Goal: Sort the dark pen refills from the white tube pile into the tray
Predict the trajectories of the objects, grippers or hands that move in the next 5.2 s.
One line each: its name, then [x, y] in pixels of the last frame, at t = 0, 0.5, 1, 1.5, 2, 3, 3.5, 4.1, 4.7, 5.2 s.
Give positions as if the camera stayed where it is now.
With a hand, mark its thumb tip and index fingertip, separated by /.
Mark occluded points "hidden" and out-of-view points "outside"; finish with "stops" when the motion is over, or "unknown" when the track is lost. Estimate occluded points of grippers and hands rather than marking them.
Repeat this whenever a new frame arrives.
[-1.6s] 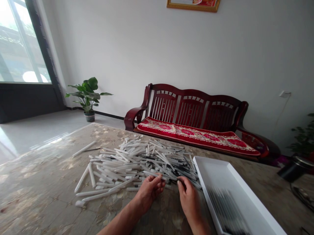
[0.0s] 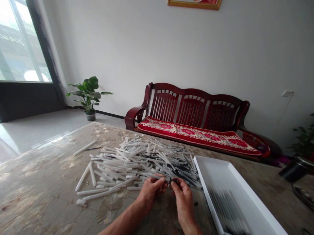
translucent pen barrel: [162, 179] [162, 178] [163, 180] [163, 182] [163, 182] [163, 183] [165, 184] [157, 173] [158, 174] [162, 175]
left hand: [166, 178]/[163, 178] [166, 179]/[163, 179] [168, 180]/[165, 180] [169, 181]/[166, 181] [169, 181]/[166, 182] [170, 184]/[167, 185] [161, 183]/[166, 178] [158, 171]/[160, 173] [159, 172]/[157, 173] [162, 174]/[160, 175]
right hand: [172, 181]/[171, 180] [172, 181]/[171, 183] [173, 181]/[171, 184] [173, 181]/[172, 189] [175, 180]/[173, 190] [172, 181]/[171, 193] [178, 184]/[178, 199] [184, 185]/[180, 185] [175, 189]/[168, 188] [178, 178]/[178, 178]

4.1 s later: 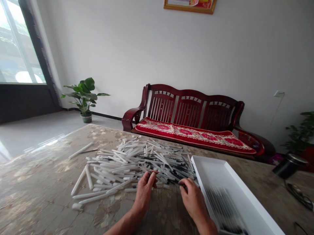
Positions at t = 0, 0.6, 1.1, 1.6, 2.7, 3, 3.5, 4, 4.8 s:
translucent pen barrel: [155, 174] [155, 175] [160, 176] [160, 178] [164, 179] [170, 181] [206, 179] [240, 201] [238, 209]
translucent pen cap: hidden hidden [175, 179] [172, 180] [178, 182] [184, 178] hidden hidden hidden
left hand: [156, 172]/[158, 173] [157, 173]/[154, 174] [160, 175]/[157, 176] [162, 178]/[160, 179] [160, 177]/[158, 176] [165, 181]/[160, 181] [164, 180]/[161, 179] [163, 180]/[161, 180] [152, 171]/[152, 170]
right hand: [182, 185]/[178, 185] [173, 189]/[166, 189] [175, 178]/[176, 178] [171, 180]/[172, 180] [174, 180]/[175, 179] [176, 180]/[175, 177] [209, 173]/[208, 176] [235, 190]/[238, 196] [236, 199]/[237, 204]

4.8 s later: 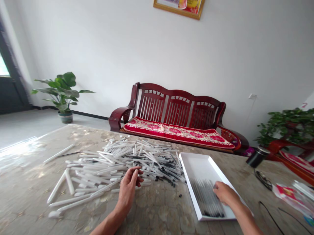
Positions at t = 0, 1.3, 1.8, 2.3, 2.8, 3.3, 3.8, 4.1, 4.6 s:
translucent pen barrel: hidden hidden [146, 174] [138, 172] [137, 171] [138, 171] [141, 173] [142, 174] [146, 176]
left hand: [140, 169]/[140, 169] [152, 182]/[154, 179] [145, 172]/[147, 175] [143, 170]/[141, 171] [141, 168]/[140, 173] [143, 168]/[141, 173] [146, 171]/[145, 174] [147, 172]/[145, 177] [150, 174]/[149, 177]
right hand: [217, 189]/[217, 193] [164, 174]/[162, 172] [162, 176]/[157, 175] [185, 179]/[181, 178] [178, 178]/[173, 177] [168, 183]/[161, 183] [166, 183]/[160, 183] [160, 177]/[157, 179] [154, 179]/[157, 180]

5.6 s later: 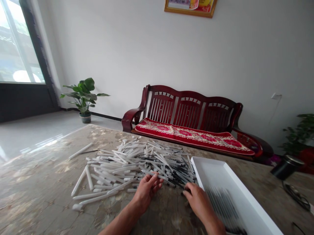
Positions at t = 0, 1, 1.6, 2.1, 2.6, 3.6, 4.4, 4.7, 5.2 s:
translucent pen barrel: [156, 175] [159, 177] [160, 179] [160, 179] [161, 180] [162, 181] stops
small black pen tip: [184, 191] [172, 182] [171, 183] [171, 183] hidden hidden hidden hidden hidden
left hand: [159, 174]/[157, 174] [162, 177]/[160, 177] [163, 178]/[160, 178] [163, 178]/[161, 179] [164, 179]/[162, 180] [165, 181]/[162, 181] stops
right hand: [186, 191]/[184, 193] [172, 182]/[172, 183] [171, 183]/[171, 186] [171, 183]/[171, 185] [173, 184]/[171, 188] [174, 183]/[173, 193] [174, 183]/[173, 194] [172, 183]/[172, 194] [173, 184]/[173, 196]

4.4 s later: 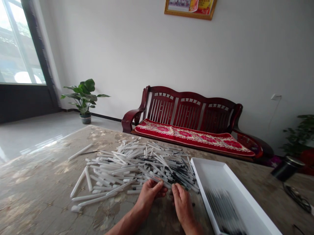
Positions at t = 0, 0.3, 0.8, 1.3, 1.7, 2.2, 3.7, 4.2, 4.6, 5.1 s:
translucent pen barrel: [162, 182] [161, 182] [162, 183] [163, 184] [152, 175] [154, 174] [160, 180] [162, 182] [162, 182] [168, 183]
translucent pen cap: hidden hidden hidden hidden hidden hidden [172, 182] [174, 185] [175, 184] [180, 181]
left hand: [164, 182]/[162, 183] [164, 182]/[162, 183] [165, 184]/[163, 185] [159, 183]/[162, 179] [154, 173]/[154, 173] [156, 174]/[156, 174] [162, 179]/[160, 179] [164, 182]/[161, 181] [163, 181]/[161, 181] [163, 182]/[159, 184]
right hand: [173, 184]/[172, 195] [172, 185]/[172, 195] [172, 186]/[172, 198] [174, 190]/[174, 202] [177, 184]/[169, 175] [175, 186]/[168, 179] [173, 182]/[174, 182] [173, 183]/[174, 185] [175, 182]/[175, 183] [174, 182]/[173, 181]

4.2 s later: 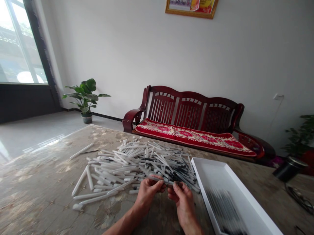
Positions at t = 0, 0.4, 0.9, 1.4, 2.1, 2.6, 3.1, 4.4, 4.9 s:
translucent pen barrel: [162, 181] [162, 182] [168, 182] [196, 178] [224, 199] [243, 214] hidden hidden hidden
translucent pen cap: [174, 184] [175, 184] [181, 181] hidden hidden hidden hidden hidden hidden
left hand: [164, 181]/[162, 181] [163, 180]/[162, 180] [163, 182]/[159, 183] [161, 178]/[158, 178] [158, 178]/[155, 177] [154, 174]/[152, 173] [148, 169]/[146, 169] [156, 174]/[158, 179] [160, 176]/[160, 182]
right hand: [174, 183]/[174, 185] [175, 182]/[175, 183] [175, 182]/[174, 180] [196, 176]/[194, 176] unknown

